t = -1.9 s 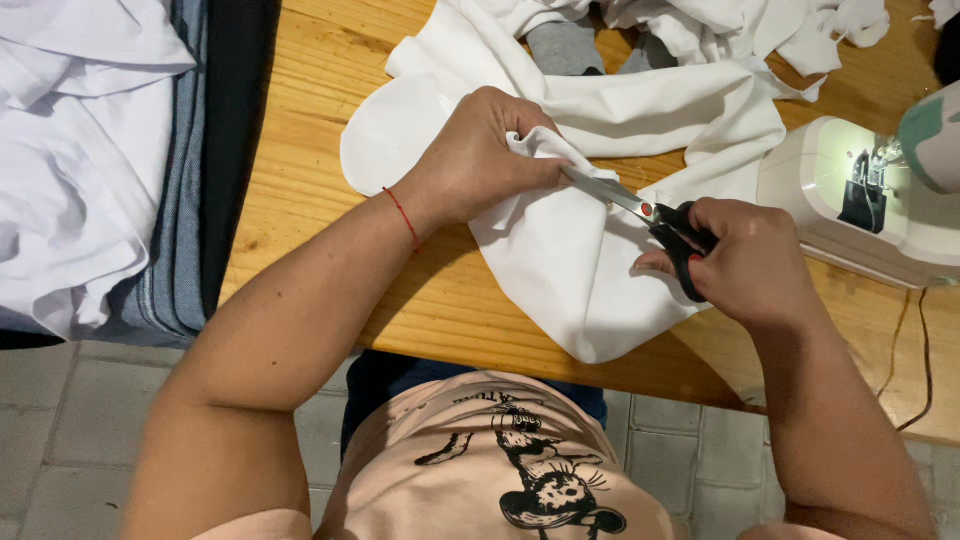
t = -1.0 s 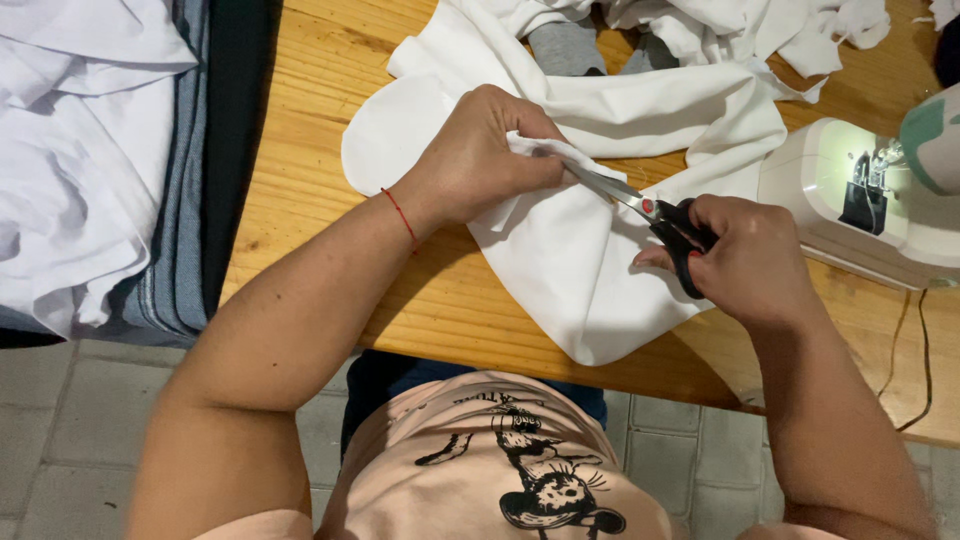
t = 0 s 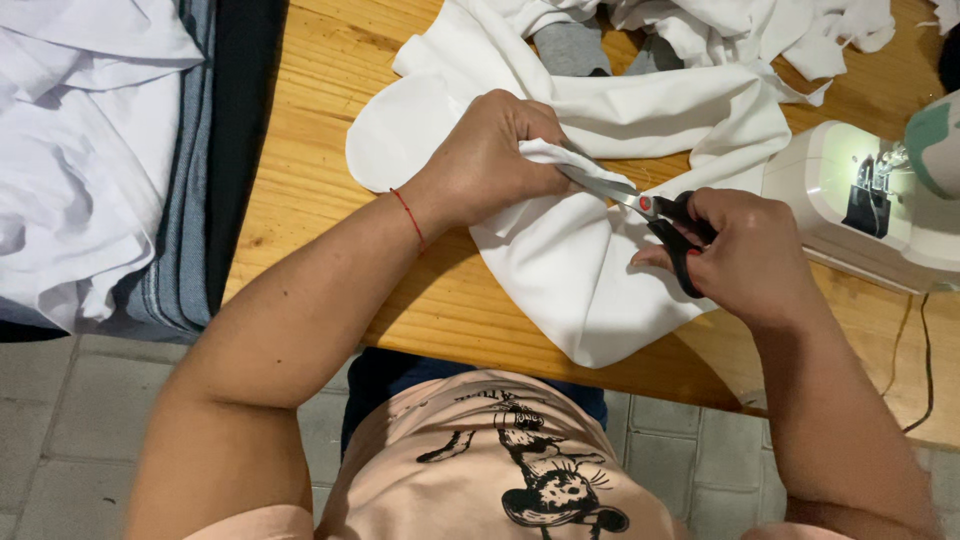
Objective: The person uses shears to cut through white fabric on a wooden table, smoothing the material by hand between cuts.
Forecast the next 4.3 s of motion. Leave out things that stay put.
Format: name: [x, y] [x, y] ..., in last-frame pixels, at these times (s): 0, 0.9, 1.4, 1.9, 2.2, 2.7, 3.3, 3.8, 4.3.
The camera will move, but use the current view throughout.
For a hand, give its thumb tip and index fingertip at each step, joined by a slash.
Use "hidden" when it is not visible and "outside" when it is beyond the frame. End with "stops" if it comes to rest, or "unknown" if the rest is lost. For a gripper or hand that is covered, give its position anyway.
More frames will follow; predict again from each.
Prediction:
left hand: [583, 183]/[593, 171] [544, 152]/[541, 134] [540, 90]/[535, 108] [575, 181]/[580, 164] [570, 180]/[580, 165] [568, 184]/[582, 174] [569, 190]/[588, 178] [572, 169]/[560, 147] [577, 182]/[570, 167]
right hand: [634, 261]/[708, 244] [649, 255]/[719, 250] [652, 258]/[725, 252] [645, 260]/[718, 254] [638, 263]/[711, 252] [636, 258]/[702, 241] [625, 262]/[690, 236] [641, 259]/[709, 245] [643, 259]/[708, 251]

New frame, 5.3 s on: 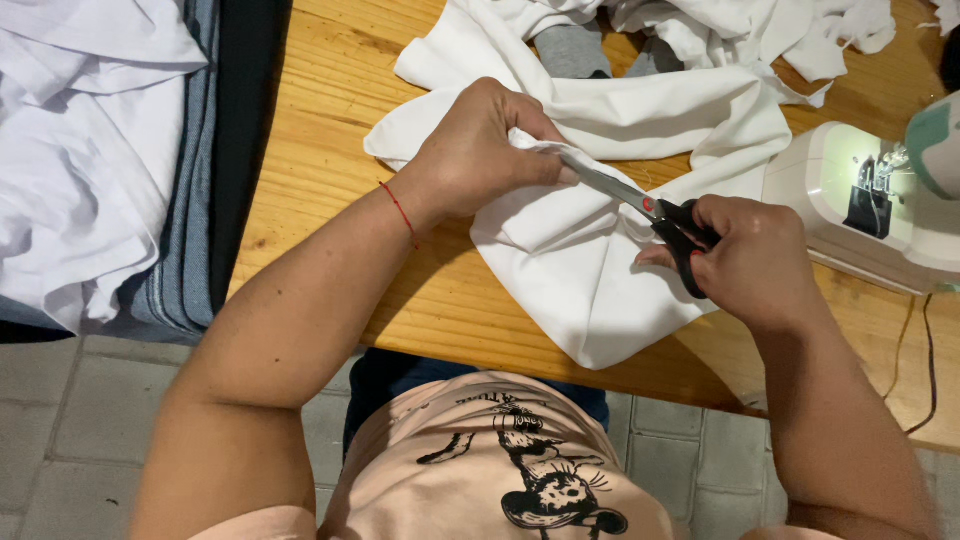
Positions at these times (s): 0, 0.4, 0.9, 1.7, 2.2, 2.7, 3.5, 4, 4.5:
left hand: [571, 175]/[575, 160] [574, 186]/[583, 170] [566, 170]/[566, 168] [569, 139]/[557, 151] [565, 163]/[574, 141] [574, 166]/[579, 162] [568, 156]/[563, 172] [551, 159]/[522, 176] [568, 166]/[573, 180]

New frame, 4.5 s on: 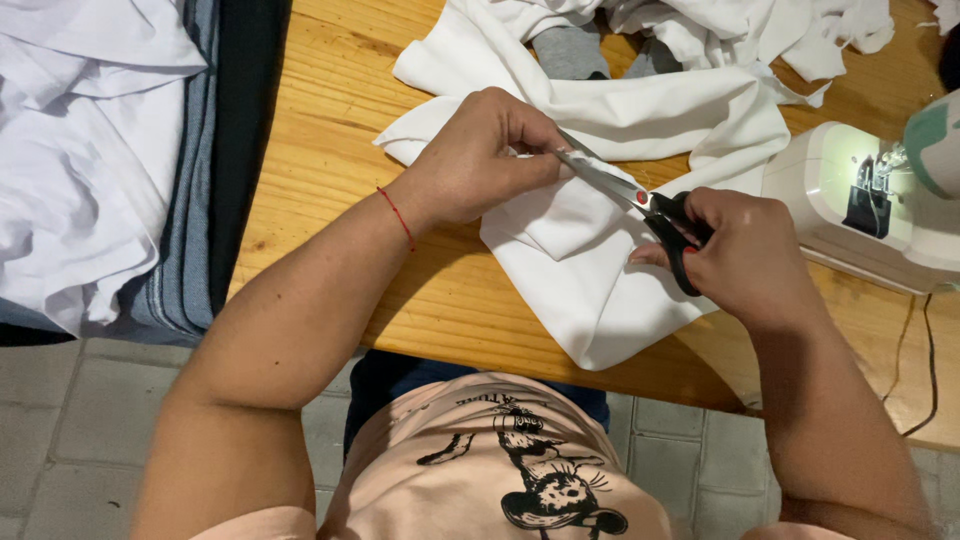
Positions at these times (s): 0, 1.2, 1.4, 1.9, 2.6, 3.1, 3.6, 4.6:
black and red shears: [650, 202] [675, 172] [750, 126] [791, 67] [768, 87] [637, 115] [742, 98] [807, 77]
large white fabric piece: [578, 222] [579, 223] [582, 222] [608, 182] [577, 154] [581, 155] [592, 161] [584, 155]
left hand: [564, 167]/[570, 181] [578, 167]/[577, 178] [576, 168]/[588, 169] [520, 99]/[518, 114] [527, 157]/[523, 147] [544, 209]/[545, 199] [576, 159]/[589, 153] [518, 227]/[495, 203]
right hand: [632, 251]/[703, 248] [632, 227]/[691, 228] [651, 193]/[668, 175] [682, 137]/[703, 126] [694, 134]/[712, 124] [612, 174]/[618, 161] [642, 160]/[666, 137] [712, 123]/[740, 108]

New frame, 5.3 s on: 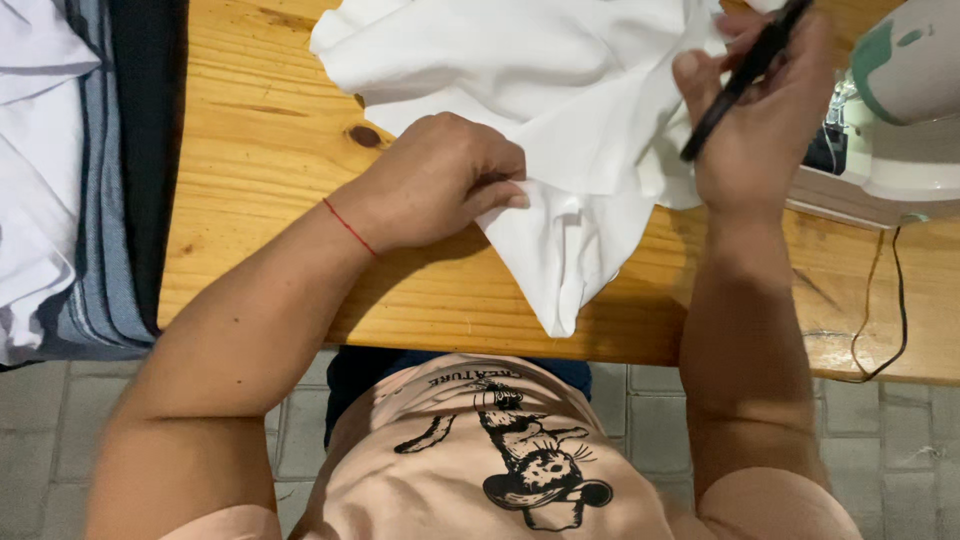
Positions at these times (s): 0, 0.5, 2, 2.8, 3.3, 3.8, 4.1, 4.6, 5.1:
black and red shears: [780, 27] [831, 17] [927, 118] [634, 171] [660, 111] [681, 55] [632, 167] [692, 217] [671, 222]
large white fabric piece: [555, 127] [558, 115] [367, 82] [431, 177] [423, 166] [454, 138] [441, 147] [408, 146] [420, 145]
left hand: [522, 195]/[489, 193] [485, 171]/[457, 159] [10, 165]/[62, 119] [377, 233]/[361, 142] [351, 114]/[317, 46] unknown
right hand: [684, 49]/[744, 45] [674, 140]/[700, 94] [758, 200]/[787, 164] [582, 226]/[612, 173] [603, 161]/[647, 119] [625, 108]/[668, 63] [602, 205]/[644, 147] [654, 248]/[687, 211] [643, 257]/[678, 217]

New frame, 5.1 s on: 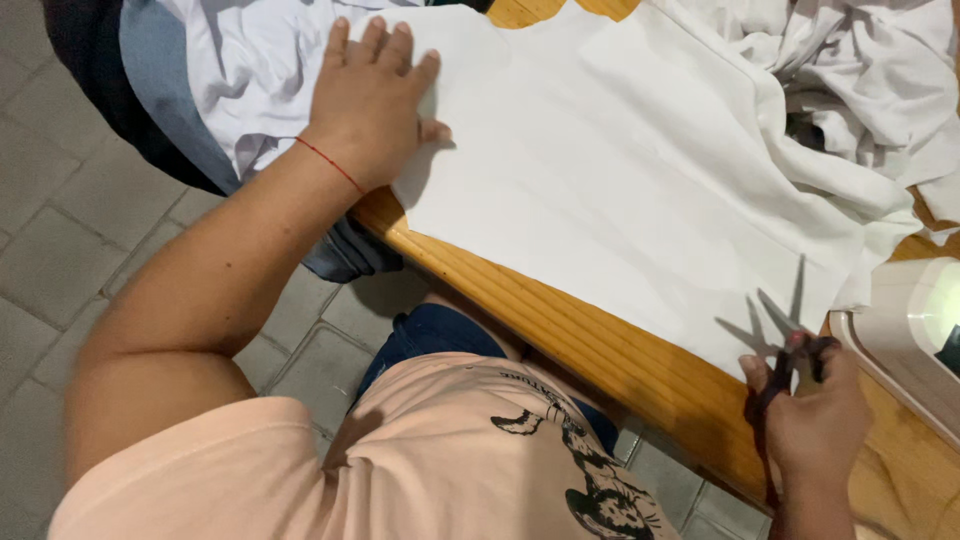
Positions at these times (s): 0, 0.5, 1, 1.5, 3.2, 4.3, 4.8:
black and red shears: [797, 343] [802, 337] [800, 338] [812, 337] [816, 346] [813, 85] outside
large white fabric piece: [615, 172] [617, 165] [611, 163] [617, 167] [622, 171] [638, 172] [671, 167]
left hand: [446, 128]/[426, 55] [344, 49]/[343, 46] [348, 31]/[321, 28] [389, 44]/[389, 9] [355, 129]/[387, 97] unknown
right hand: [754, 361]/[804, 343] [755, 355]/[804, 337] [757, 356]/[804, 338] [762, 354]/[818, 336] [765, 363]/[809, 348] [838, 153]/[853, 116] unknown

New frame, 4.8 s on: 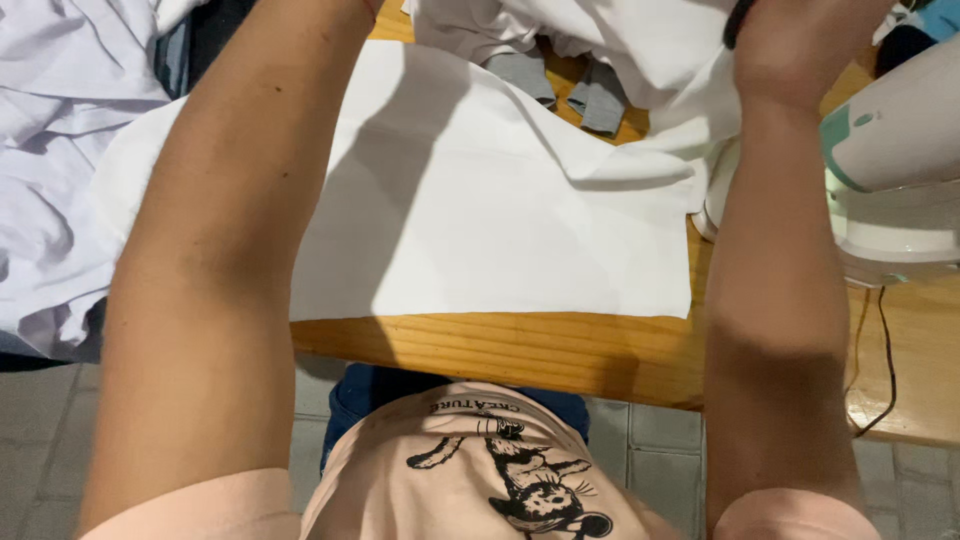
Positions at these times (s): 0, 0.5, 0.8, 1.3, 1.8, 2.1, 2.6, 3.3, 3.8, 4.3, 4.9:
black and red shears: [705, 47] [914, 62] [682, 64] [597, 108] [624, 129] [667, 114] [687, 117] [645, 119] [681, 183] [672, 206] [615, 198]
large white fabric piece: [487, 158] [511, 141] [438, 182] [356, 187] [382, 179] [383, 178] [381, 176] [372, 179] [364, 189] [369, 189] [378, 181]

